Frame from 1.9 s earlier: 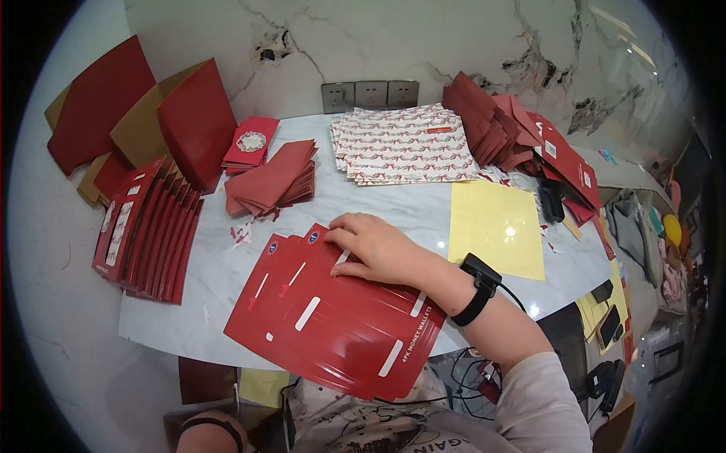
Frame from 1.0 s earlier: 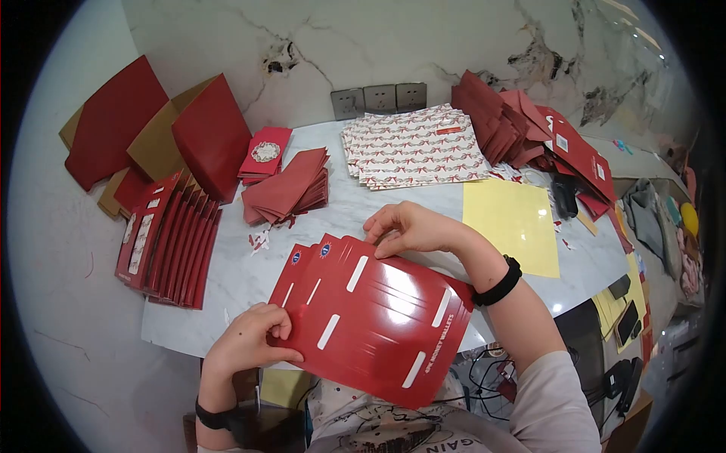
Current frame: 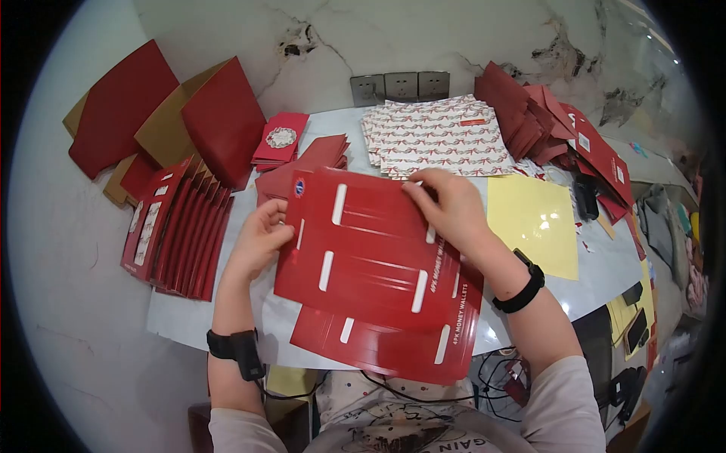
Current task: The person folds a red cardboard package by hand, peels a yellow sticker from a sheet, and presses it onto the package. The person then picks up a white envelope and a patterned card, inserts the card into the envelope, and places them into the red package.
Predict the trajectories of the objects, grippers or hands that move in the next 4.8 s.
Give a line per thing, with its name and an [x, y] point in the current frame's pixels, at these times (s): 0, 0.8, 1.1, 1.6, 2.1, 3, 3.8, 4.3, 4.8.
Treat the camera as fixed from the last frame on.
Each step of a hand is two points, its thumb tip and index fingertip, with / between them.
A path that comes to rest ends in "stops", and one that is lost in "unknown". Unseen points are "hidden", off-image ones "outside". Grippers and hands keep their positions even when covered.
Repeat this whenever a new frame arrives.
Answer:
red cardboard money wallet package: [369, 247] [349, 196] [347, 193] [356, 171] [342, 191] [331, 198] [319, 195] stops
left hand: [294, 231]/[300, 213] [259, 210]/[267, 188] [263, 207]/[267, 186] [268, 213]/[273, 202] [257, 196]/[263, 180] [278, 218]/[273, 194] [255, 211]/[258, 191] [249, 207]/[252, 189] [249, 205]/[248, 184]
right hand: [409, 194]/[414, 185] [433, 165]/[431, 150] [432, 164]/[430, 146] [448, 164]/[449, 140] [427, 168]/[428, 155] [411, 181]/[412, 171] [417, 200]/[398, 174] [390, 252]/[381, 223] [396, 248]/[381, 229]

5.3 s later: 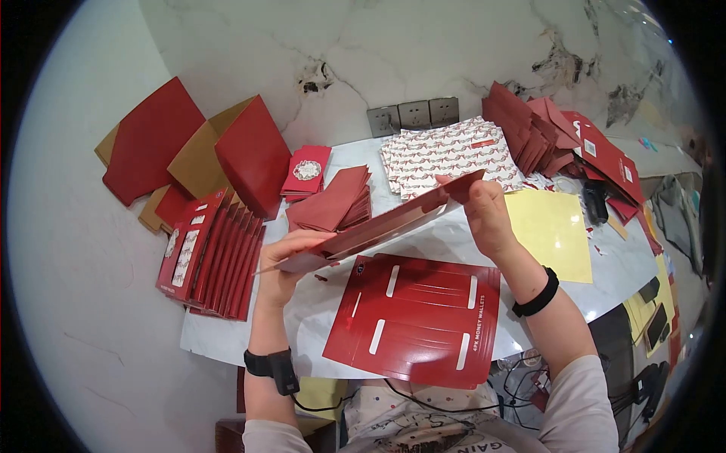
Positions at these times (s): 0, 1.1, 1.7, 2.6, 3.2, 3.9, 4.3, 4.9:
red cardboard money wallet package: [374, 226] [390, 292] [411, 322] [406, 325] [393, 304] [390, 271] [398, 269] [403, 305]
left hand: [322, 267]/[322, 237] [341, 272]/[336, 222] [364, 269]/[364, 249] [365, 274]/[370, 258] [335, 256]/[338, 240] [320, 243]/[320, 228] [323, 249]/[322, 234] [305, 247]/[342, 256]
right hand: [471, 184]/[443, 191] [400, 246]/[392, 203] [398, 270]/[395, 251] [398, 274]/[391, 259] [404, 247]/[413, 215] [427, 213]/[433, 210] [433, 199]/[426, 211] [432, 216]/[429, 232]

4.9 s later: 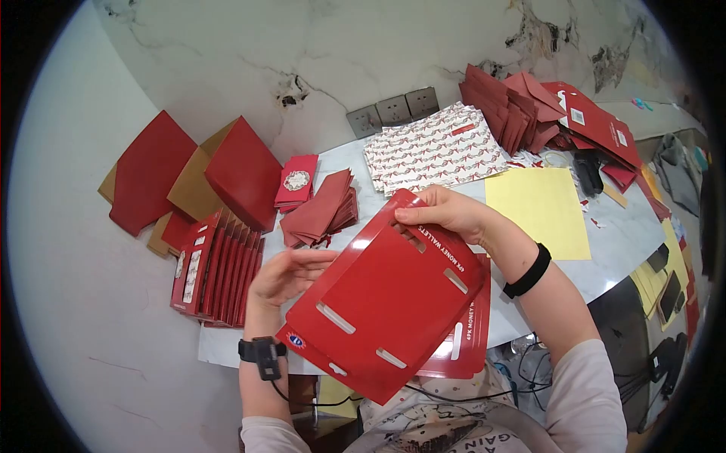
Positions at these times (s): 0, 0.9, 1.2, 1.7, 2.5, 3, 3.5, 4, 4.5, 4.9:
red cardboard money wallet package: [383, 300] [399, 318] [398, 320] [392, 313] [403, 318] [407, 311] [410, 315] [403, 299] [372, 241] [373, 245]
left hand: [288, 255]/[326, 259] [357, 269]/[397, 251] [368, 273]/[400, 255] [367, 256]/[396, 260] [382, 267]/[403, 267] [381, 270]/[402, 265] [387, 274]/[403, 269] [364, 262]/[381, 263] [320, 231]/[339, 225] [332, 240]/[348, 236]
right hand: [398, 212]/[399, 228] [392, 243]/[389, 246] [394, 242]/[382, 228] [397, 241]/[390, 224] [401, 235]/[406, 236] [399, 225]/[400, 231] [403, 231]/[411, 241] [413, 203]/[416, 212] [452, 129]/[405, 158] [425, 211]/[420, 202]

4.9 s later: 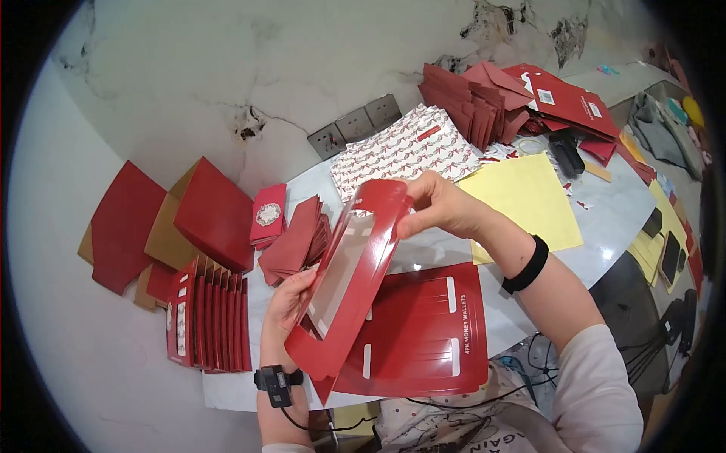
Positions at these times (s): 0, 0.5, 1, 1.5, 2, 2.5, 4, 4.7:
red cardboard money wallet package: [349, 277] [351, 277] [347, 255] [357, 259] [335, 237] [317, 238] [332, 235] [346, 230]
left hand: [309, 276]/[325, 268] [315, 269]/[330, 267] [329, 296]/[311, 244] [353, 295]/[339, 255] [338, 265]/[333, 228] [346, 269]/[344, 246] [322, 288]/[265, 247] [330, 288]/[306, 254]
right hand: [395, 238]/[389, 228] [397, 257]/[383, 241] [376, 246]/[371, 239] [368, 273]/[358, 265] [373, 233]/[370, 219] [368, 257]/[352, 244] [366, 259]/[352, 241] [363, 275]/[339, 259]

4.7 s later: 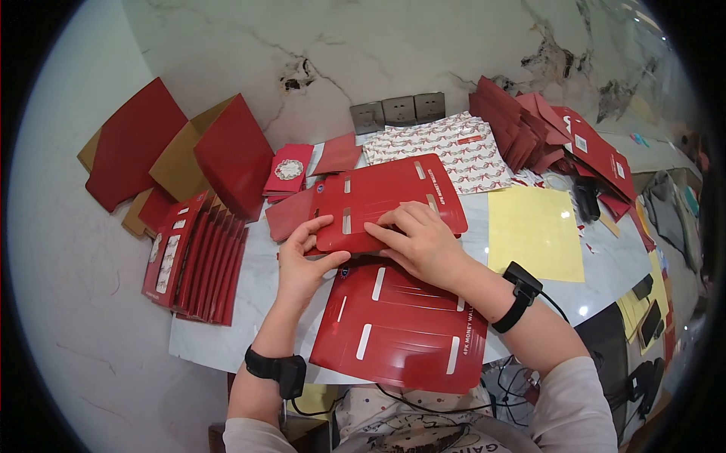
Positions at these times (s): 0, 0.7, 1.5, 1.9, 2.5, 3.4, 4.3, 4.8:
red cardboard money wallet package: [383, 204] [386, 211] [386, 211] [387, 209] [374, 208] [368, 199] [351, 259] [362, 274]
left hand: [348, 257]/[331, 217] [355, 266]/[349, 233] [351, 259]/[348, 237] [355, 257]/[360, 242] [340, 250]/[350, 233] [303, 233]/[305, 220] [273, 222]/[265, 191] [292, 220]/[293, 210]
right hand: [387, 252]/[371, 229] [387, 243]/[378, 235] [382, 259]/[375, 243] [383, 259]/[375, 244] [388, 252]/[387, 234] [436, 184]/[445, 154] [408, 208]/[414, 168] [403, 218]/[407, 179]

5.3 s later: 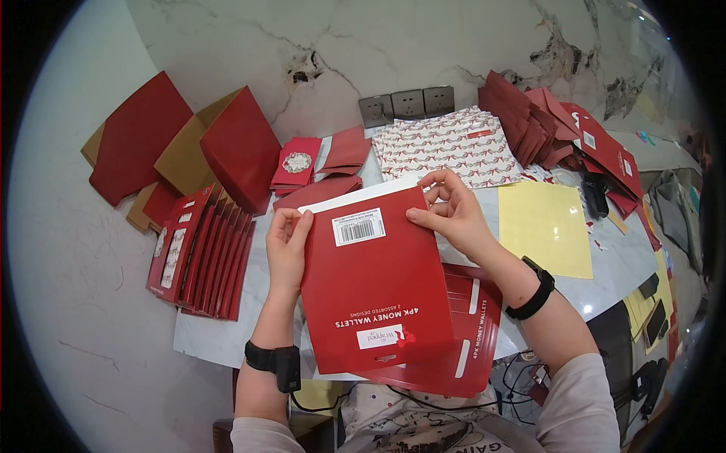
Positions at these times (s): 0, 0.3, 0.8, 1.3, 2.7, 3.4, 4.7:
red cardboard money wallet package: [372, 277] [371, 282] [365, 287] [374, 286] [374, 300] [379, 309] [367, 322]
left hand: [306, 211]/[305, 219] [311, 214]/[306, 219] [296, 213]/[305, 211] [296, 213]/[302, 205] [321, 232]/[318, 226] [338, 235]/[330, 223] [343, 247]/[334, 239]
right hand: [412, 212]/[421, 185] [410, 222]/[419, 196] [414, 209]/[422, 207] [419, 203]/[420, 192] [413, 217]/[407, 214] [407, 224]/[400, 224] [404, 249]/[407, 256]

